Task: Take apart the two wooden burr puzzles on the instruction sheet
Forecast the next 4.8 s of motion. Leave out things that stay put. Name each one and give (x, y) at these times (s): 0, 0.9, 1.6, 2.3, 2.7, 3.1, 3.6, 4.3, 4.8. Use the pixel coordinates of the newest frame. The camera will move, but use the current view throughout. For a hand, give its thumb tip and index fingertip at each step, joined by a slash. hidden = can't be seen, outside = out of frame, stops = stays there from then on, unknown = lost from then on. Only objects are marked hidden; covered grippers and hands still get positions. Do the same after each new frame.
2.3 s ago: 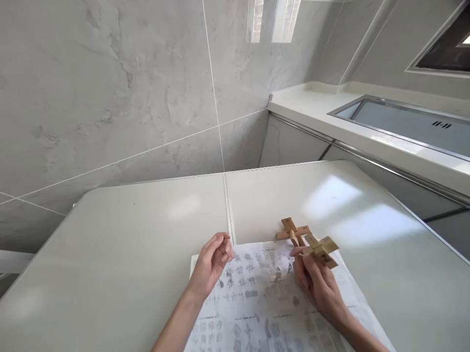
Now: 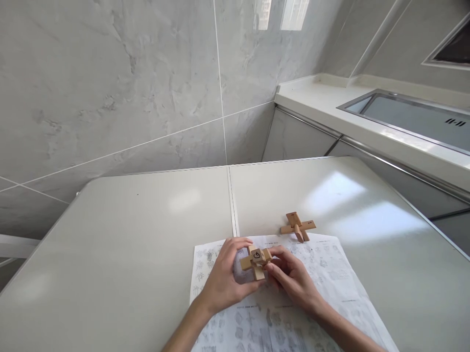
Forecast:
light wooden burr puzzle: (256, 261) (251, 256) (252, 257) (230, 241) (227, 244) (229, 248) (233, 255) (236, 265) (238, 269)
light notched wooden piece: hidden hidden hidden (255, 252) (255, 250) (254, 249) (251, 252) (252, 262) hidden
left hand: (264, 282)/(256, 249) (248, 269)/(243, 254) (243, 259)/(245, 254) (228, 247)/(225, 253) (225, 248)/(217, 260) (233, 262)/(228, 257) (246, 269)/(238, 235) (247, 275)/(245, 244) (246, 269)/(251, 250)
right hand: (267, 261)/(264, 260) (266, 260)/(261, 258) (264, 266)/(262, 272) (264, 261)/(263, 262) (262, 261)/(265, 263) (261, 261)/(266, 263) (256, 262)/(264, 264) (254, 266)/(266, 274) (257, 264)/(258, 271)

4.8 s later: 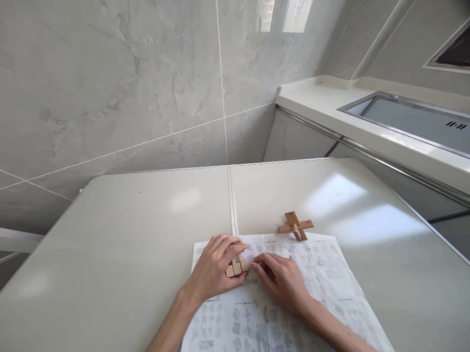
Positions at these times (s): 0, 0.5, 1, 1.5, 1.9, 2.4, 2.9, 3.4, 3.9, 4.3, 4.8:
light wooden burr puzzle: (236, 267) (217, 254) (211, 249) stops
brown wooden cross burr puzzle: (295, 226) (295, 226) (295, 226) (295, 226) (295, 226) (295, 224) (284, 228) (274, 244) (266, 266) (263, 269) (258, 265)
left hand: (244, 267)/(249, 249) (223, 254)/(227, 241) (254, 278)/(253, 272) (249, 255)/(252, 255) (247, 255)/(250, 255) (248, 256)/(251, 255) (249, 257)/(251, 256) (252, 259)/(254, 253) (263, 276)/(259, 244) (278, 303)/(259, 244) (276, 293)/(256, 246)
right hand: (255, 262)/(256, 269) (257, 261)/(257, 269) (260, 263)/(259, 272) (259, 261)/(258, 270) (271, 248)/(268, 261) (295, 225)/(281, 241) (282, 231)/(274, 246) (265, 251)/(259, 270) (259, 276)/(264, 291) (256, 280)/(257, 293) (255, 274)/(259, 289)

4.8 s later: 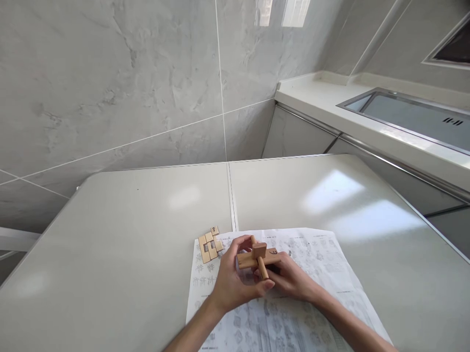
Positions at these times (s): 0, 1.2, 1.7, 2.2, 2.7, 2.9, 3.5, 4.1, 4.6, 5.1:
brown wooden cross burr puzzle: (258, 259) (255, 257) (257, 262) (262, 248) (263, 246) (263, 248) (255, 258) (255, 261) (253, 256) (255, 252)
left hand: (276, 286)/(255, 241) (272, 291)/(251, 238) (268, 291)/(255, 240) (251, 258)/(252, 244) (252, 254)/(252, 270) (252, 255)/(252, 270) (257, 287)/(257, 238) (265, 291)/(258, 243) (251, 272)/(259, 242) (251, 266)/(267, 246)
right hand: (255, 269)/(259, 283) (267, 248)/(269, 267) (265, 272)/(268, 292) (270, 257)/(277, 278) (273, 258)/(281, 274) (273, 260)/(283, 280) (265, 265)/(274, 292) (265, 265)/(274, 293) (265, 267)/(267, 283) (268, 259)/(273, 283)

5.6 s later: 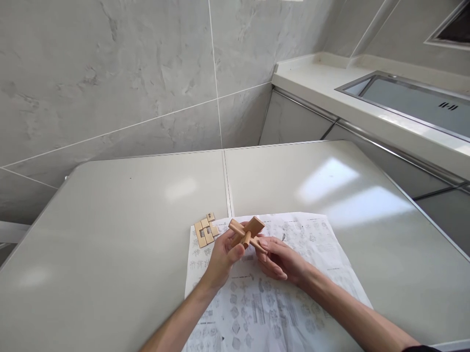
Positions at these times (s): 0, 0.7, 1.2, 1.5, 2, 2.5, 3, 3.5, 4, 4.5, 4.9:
brown wooden cross burr puzzle: (248, 234) (246, 237) (252, 243) (254, 242) (257, 242) (258, 246) (263, 230) (261, 233) (266, 240) (267, 240) (266, 234)
left hand: (244, 247)/(256, 226) (258, 258)/(244, 221) (266, 269)/(247, 223) (270, 269)/(251, 222) (270, 265)/(253, 223) (271, 270)/(254, 228) (267, 257)/(260, 233) (255, 240)/(256, 254) (258, 248)/(253, 260) (258, 245)/(258, 260) (256, 241)/(254, 253)
right hand: (259, 239)/(264, 261) (257, 241)/(256, 244) (262, 244)/(262, 248) (263, 244)/(261, 250) (268, 238)/(262, 240) (270, 242)/(262, 243) (271, 233)/(267, 236) (271, 271)/(262, 213) (274, 270)/(257, 223) (278, 270)/(260, 233) (284, 241)/(279, 249)

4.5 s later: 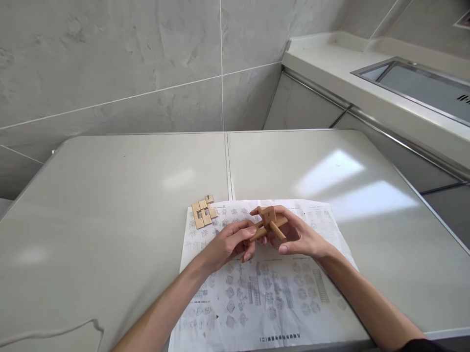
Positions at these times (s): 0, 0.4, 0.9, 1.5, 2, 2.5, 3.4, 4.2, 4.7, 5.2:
brown wooden cross burr puzzle: (269, 224) (268, 218) (250, 200) (256, 210) (256, 211) (258, 211) (255, 214) (249, 220) (248, 219) (240, 221)
brown slotted wooden piece: hidden hidden hidden hidden hidden hidden (284, 199) (276, 217) (274, 220) (258, 219)
brown notched wooden piece: hidden hidden hidden hidden hidden hidden (272, 225) (272, 225) (266, 229) (250, 225)
left hand: (259, 228)/(258, 244) (256, 225)/(253, 237) (246, 213)/(246, 227) (256, 221)/(254, 235) (257, 222)/(254, 237) (263, 227)/(256, 245) (265, 230)/(258, 251) (254, 233)/(240, 252) (256, 235)/(236, 246) (216, 201)/(205, 225)
right hand: (280, 254)/(261, 217) (288, 225)/(280, 235) (274, 206)/(273, 211) (264, 213)/(264, 217) (269, 216)/(267, 207) (275, 215)/(272, 219) (297, 202)/(298, 211) (290, 225)/(291, 235) (277, 238)/(275, 216) (254, 233)/(245, 213)

